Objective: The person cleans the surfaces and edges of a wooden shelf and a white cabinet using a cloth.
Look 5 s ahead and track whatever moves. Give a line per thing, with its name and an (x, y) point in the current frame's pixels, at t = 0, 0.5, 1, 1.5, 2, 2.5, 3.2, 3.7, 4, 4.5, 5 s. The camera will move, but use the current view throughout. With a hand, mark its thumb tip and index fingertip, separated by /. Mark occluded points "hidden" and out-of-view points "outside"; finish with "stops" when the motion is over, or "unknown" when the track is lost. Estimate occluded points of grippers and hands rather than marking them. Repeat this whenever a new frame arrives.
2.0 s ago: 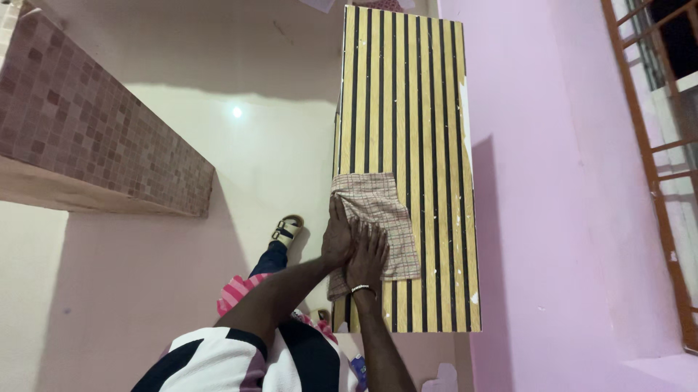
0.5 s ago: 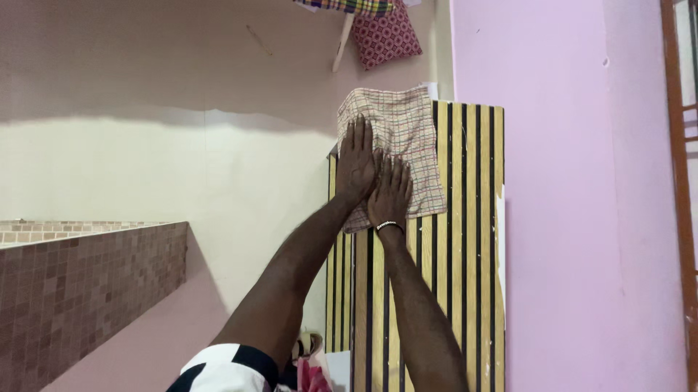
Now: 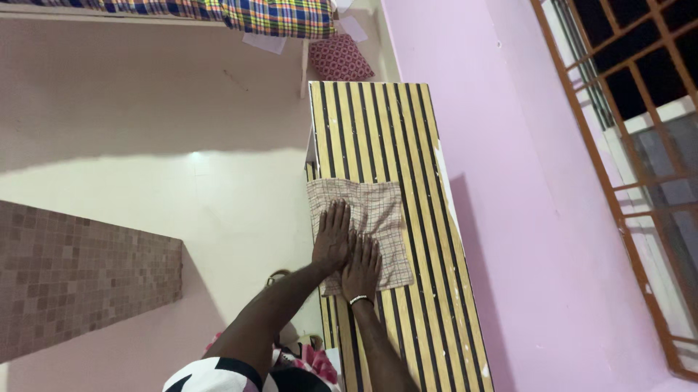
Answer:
beige checkered cloth: (360, 235) (371, 332) (409, 283) (414, 141) (419, 105) (432, 166) (465, 332) (444, 342) (441, 260) (402, 144) (387, 150)
left hand: (353, 231)/(346, 207) (363, 324)/(365, 288) (402, 275)/(412, 249) (407, 137)/(403, 113) (421, 91)/(415, 70) (441, 164)/(443, 141) (461, 336)/(481, 314) (429, 341)/(457, 330) (433, 259)/(446, 242) (392, 148)/(391, 126) (383, 149)/(379, 126)
right hand: (348, 262)/(361, 236) (363, 354)/(383, 335) (399, 284)/(429, 280) (408, 148)/(429, 132) (423, 99)/(444, 82) (438, 176)/(458, 161) (458, 342)/(489, 341) (432, 346)/(462, 350) (428, 268)/(456, 260) (395, 152)/(412, 135) (383, 153)/(394, 134)

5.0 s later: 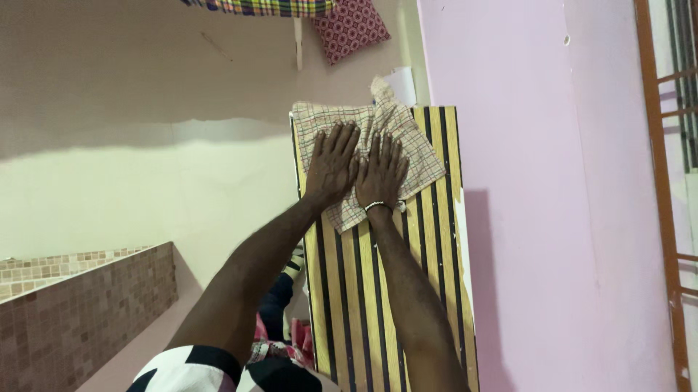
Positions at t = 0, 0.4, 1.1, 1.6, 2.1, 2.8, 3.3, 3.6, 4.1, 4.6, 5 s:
beige checkered cloth: (365, 156) (354, 240) (330, 366) (315, 321) (304, 152) (314, 83) (330, 273) outside outside (461, 283) (467, 97)
left hand: (357, 157)/(355, 127) (345, 248)/(347, 216) (305, 370)/(335, 353) (300, 323)/(324, 304) (286, 153)/(297, 126) (290, 88)/(295, 62) (309, 275)/(328, 250) (320, 385)/(350, 376) outside (476, 275)/(500, 263) (479, 89)/(497, 63)
right hand: (362, 157)/(378, 133) (351, 244)/(367, 219) (315, 378)/(346, 369) (310, 318)/(342, 304) (296, 149)/(316, 123) (296, 89)/(313, 65) (314, 275)/(340, 257) outside/(356, 389) outside (478, 283)/(513, 287) (477, 102)/(512, 90)

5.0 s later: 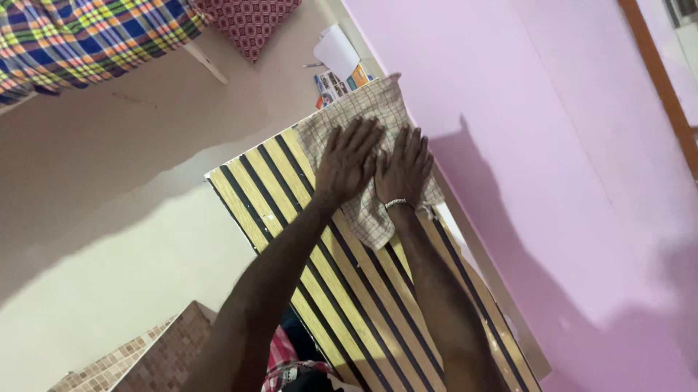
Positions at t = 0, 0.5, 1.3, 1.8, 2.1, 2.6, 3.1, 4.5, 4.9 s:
beige checkered cloth: (371, 158) (347, 167) (363, 327) (332, 311) (296, 272) (274, 196) (276, 204) (445, 288) (393, 183)
left hand: (377, 157)/(380, 126) (344, 145)/(333, 119) (354, 337)/(351, 305) (314, 315)/(315, 286) (273, 268)/(261, 240) (245, 177)/(232, 151) (248, 180)/(235, 157) (443, 274)/(462, 250) (410, 163)/(421, 131)
right hand: (382, 152)/(407, 127) (351, 136)/(364, 107) (358, 324)/(367, 296) (322, 316)/(336, 287) (290, 284)/(300, 249) (262, 193)/(266, 157) (265, 199)/(266, 166) (435, 280)/(467, 272) (398, 176)/(428, 154)

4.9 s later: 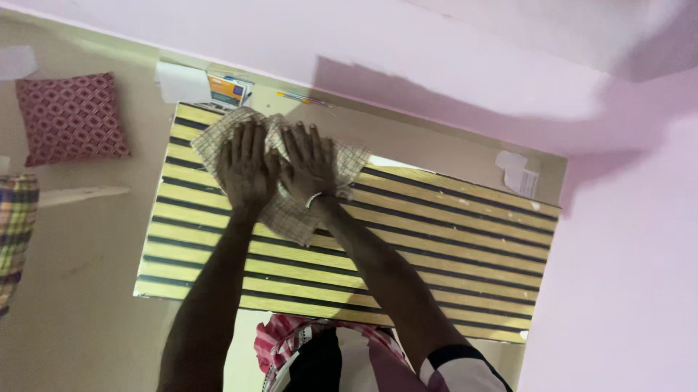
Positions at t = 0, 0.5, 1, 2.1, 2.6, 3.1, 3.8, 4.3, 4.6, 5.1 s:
beige checkered cloth: (281, 172) (351, 201) (496, 231) (434, 264) (370, 269) (455, 291) (497, 299) (391, 263) (275, 212) (274, 198)
left hand: (271, 152)/(257, 126) (349, 184)/(338, 155) (492, 213)/(493, 187) (426, 259)/(437, 237) (361, 270)/(356, 241) (441, 298)/(451, 272) (479, 315)/(496, 296) (371, 274)/(378, 246) (257, 233)/(249, 201) (268, 203)/(259, 172)
right hand: (282, 163)/(285, 129) (352, 196)/(356, 170) (499, 228)/(518, 208) (426, 265)/(449, 250) (361, 283)/(376, 257) (446, 310)/(466, 293) (487, 302)/(509, 290) (378, 252)/(400, 232) (261, 210)/(268, 177) (275, 192)/(279, 161)

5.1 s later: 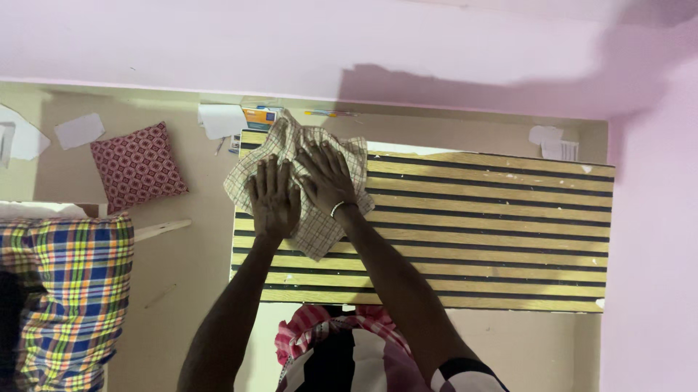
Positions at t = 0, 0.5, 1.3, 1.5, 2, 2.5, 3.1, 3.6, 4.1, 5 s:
beige checkered cloth: (300, 183) (408, 187) (456, 183) (409, 170) (286, 156) (275, 212) (401, 230) (483, 254) (353, 280) (410, 234)
left hand: (295, 187)/(284, 161) (405, 179)/(405, 152) (444, 186)/(451, 162) (399, 168)/(401, 144) (264, 154)/(255, 130) (253, 234)/(236, 212) (394, 245)/(389, 221) (459, 282)/(472, 259) (340, 319)/(336, 290) (396, 255)/(399, 219)
right hand: (301, 178)/(301, 150) (415, 178)/(421, 153) (452, 176)/(472, 157) (408, 163)/(424, 140) (279, 145)/(281, 116) (261, 219)/(249, 191) (403, 242)/(402, 216) (477, 270)/(489, 247) (351, 307)/(347, 275) (408, 243)/(420, 216)

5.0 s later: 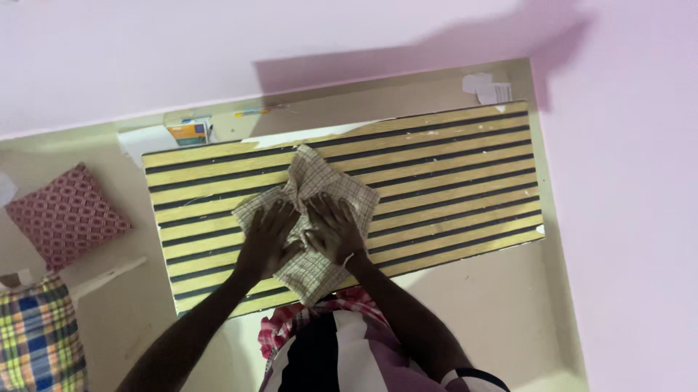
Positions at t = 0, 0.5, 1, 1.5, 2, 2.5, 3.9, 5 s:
beige checkered cloth: (308, 223) (429, 150) (441, 120) (465, 168) (439, 211) (278, 186) (470, 138) (172, 183)
left hand: (301, 246)/(294, 211) (416, 160)/(425, 135) (431, 113)/(442, 89) (458, 177)/(471, 154) (424, 222)/(439, 202) (267, 207)/(254, 180) (454, 141)/(459, 113) (149, 202)/(126, 176)
right hand: (308, 232)/(310, 203) (425, 157)/(438, 137) (448, 105)/(465, 82) (472, 171)/(491, 153) (433, 215)/(454, 202) (268, 194)/(267, 164) (468, 126)/(484, 107) (161, 181)/(149, 145)

